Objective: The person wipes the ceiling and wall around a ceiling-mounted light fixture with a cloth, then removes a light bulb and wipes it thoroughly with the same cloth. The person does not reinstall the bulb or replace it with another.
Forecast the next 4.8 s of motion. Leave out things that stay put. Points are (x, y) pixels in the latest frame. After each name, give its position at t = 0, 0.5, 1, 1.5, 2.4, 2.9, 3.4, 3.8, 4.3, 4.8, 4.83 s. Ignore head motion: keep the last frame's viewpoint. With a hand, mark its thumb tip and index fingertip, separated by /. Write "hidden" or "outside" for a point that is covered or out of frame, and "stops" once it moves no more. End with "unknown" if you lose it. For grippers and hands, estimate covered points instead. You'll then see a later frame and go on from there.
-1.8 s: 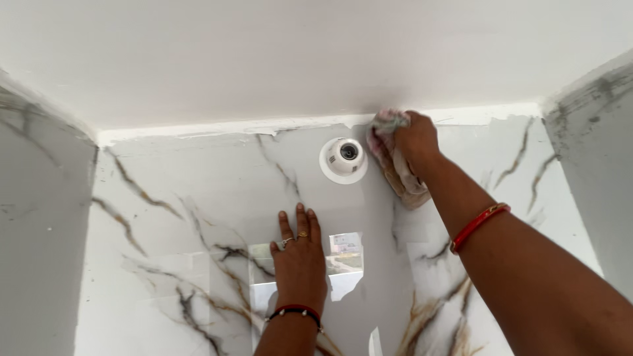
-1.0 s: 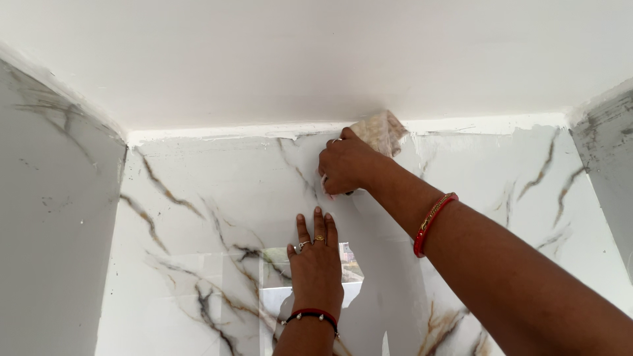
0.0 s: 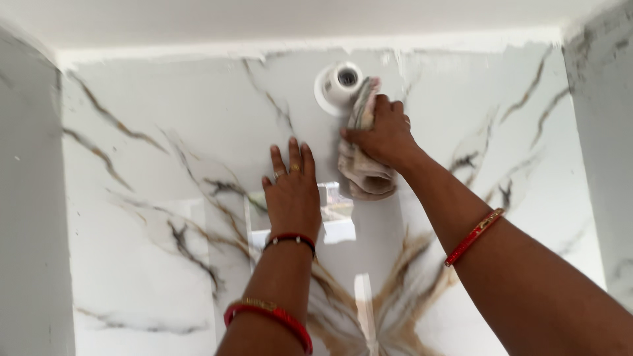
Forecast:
folded pink, green and beige cloth: (362, 148) (489, 332) outside hidden outside outside outside outside outside outside outside
left hand: (301, 194)/(301, 145) (364, 294)/(329, 236) outside outside outside unknown
right hand: (342, 134)/(370, 101) (489, 316)/(475, 280) outside unknown

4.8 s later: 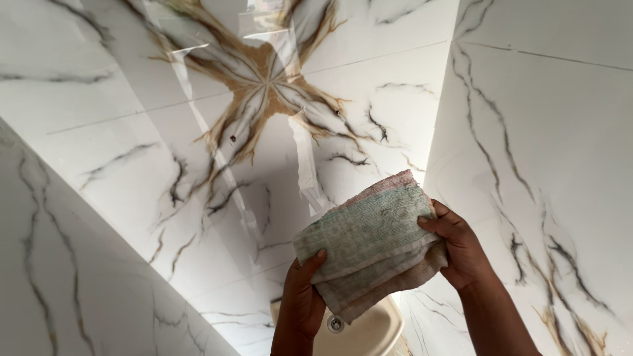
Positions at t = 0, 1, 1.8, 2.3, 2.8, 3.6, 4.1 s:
folded pink, green and beige cloth: (369, 246) (354, 171) outside outside outside outside outside
left hand: (318, 250)/(324, 243) (329, 166)/(353, 155) outside outside outside outside outside
right hand: (424, 219)/(411, 202) (351, 247)/(342, 195) outside outside outside outside outside

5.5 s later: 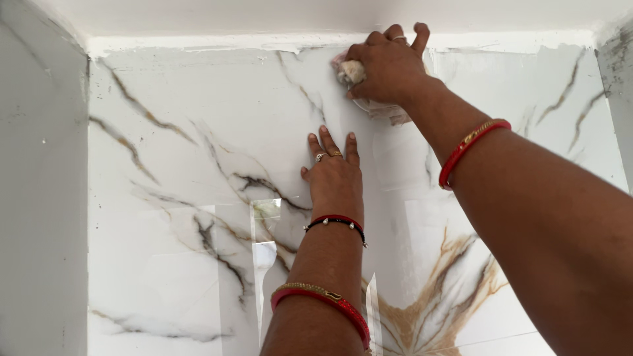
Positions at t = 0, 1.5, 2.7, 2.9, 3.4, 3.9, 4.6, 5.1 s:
folded pink, green and beige cloth: (358, 79) (388, 130) (390, 87) (397, 105) (418, 55) (414, 90) (353, 105) (327, 85)
left hand: (340, 201)/(349, 133) (336, 190)/(349, 133) (337, 191)/(347, 134) (336, 190)/(347, 134) (335, 192)/(349, 133) (336, 189)/(352, 131) (341, 189)/(347, 136) (343, 195)/(346, 139)
right hand: (350, 102)/(350, 62) (388, 107)/(411, 101) (366, 124)/(346, 107) (381, 138)/(357, 119) (423, 78)/(418, 46) (414, 121)/(411, 90) (349, 125)/(353, 101) (325, 76)/(333, 65)

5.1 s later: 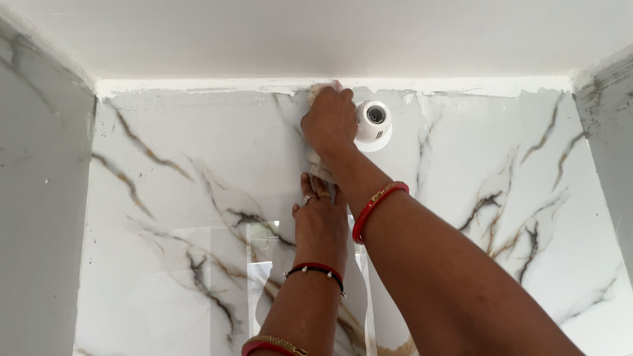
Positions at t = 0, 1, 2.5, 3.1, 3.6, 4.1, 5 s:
folded pink, green and beige cloth: (318, 124) (358, 103) (388, 166) (386, 126) (384, 105) (383, 127) (382, 84)
left hand: (331, 231)/(335, 176) (321, 233)/(335, 179) (318, 224)/(334, 175) (325, 230)/(336, 174) (321, 230)/(337, 174) (323, 231)/(337, 174) (333, 232)/(337, 174)
right hand: (316, 115)/(324, 105) (347, 87)/(351, 91) (403, 141)/(390, 149) (371, 89)/(376, 93) (331, 122)/(334, 127) (352, 168)/(347, 157) (378, 111)/(359, 115)

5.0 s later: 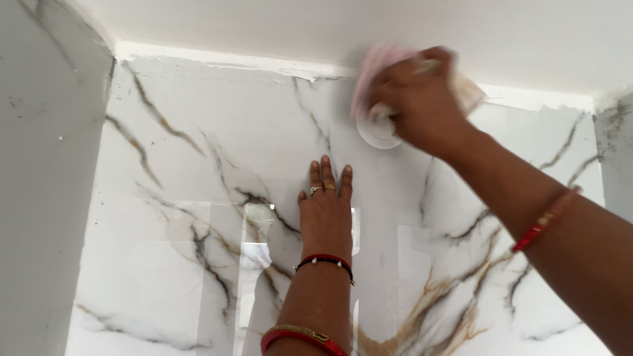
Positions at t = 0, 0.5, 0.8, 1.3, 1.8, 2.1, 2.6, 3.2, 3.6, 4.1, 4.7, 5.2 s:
folded pink, green and beige cloth: (405, 79) (366, 98) (422, 114) (390, 176) (385, 209) (362, 209) (372, 73) (409, 100) (358, 98) (374, 136) (369, 85) (400, 141)
left hand: (336, 222)/(347, 165) (331, 222)/(347, 165) (329, 219)/(347, 164) (323, 208)/(347, 162) (361, 214)/(343, 170) (370, 195)/(333, 160) (359, 94)/(354, 69) (393, 83)/(390, 83) (356, 78)/(346, 85) (380, 140)/(361, 135) (373, 97)/(363, 96) (409, 127)/(401, 127)
right hand: (398, 107)/(378, 109) (354, 94)/(368, 79) (413, 86)/(407, 99) (398, 140)/(394, 152) (387, 174)/(377, 177) (419, 147)/(349, 170) (396, 211)/(426, 175) (405, 212)/(428, 177) (407, 213)/(429, 179) stops

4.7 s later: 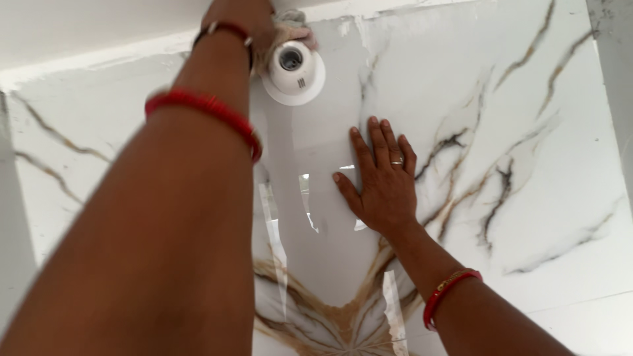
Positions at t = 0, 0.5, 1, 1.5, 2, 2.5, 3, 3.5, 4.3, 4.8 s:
folded pink, green and beige cloth: (280, 35) (332, 90) (264, 69) (303, 35) (275, 27) (288, 33) (295, 99) (352, 137) outside hidden
left hand: (289, 48)/(281, 50) (336, 72)/(329, 74) (276, 124)/(273, 121) (328, 92)/(326, 89) (338, 28)/(331, 30) (280, 18)/(269, 29) (267, 75)/(270, 96) (334, 123)/(321, 114) outside outside
right hand: (338, 173)/(358, 129) (345, 171)/(359, 133) (347, 172)/(360, 134) (348, 171)/(362, 133) (350, 170)/(361, 135) (353, 171)/(363, 136) (354, 170)/(364, 135) (350, 179)/(360, 133) outside unknown

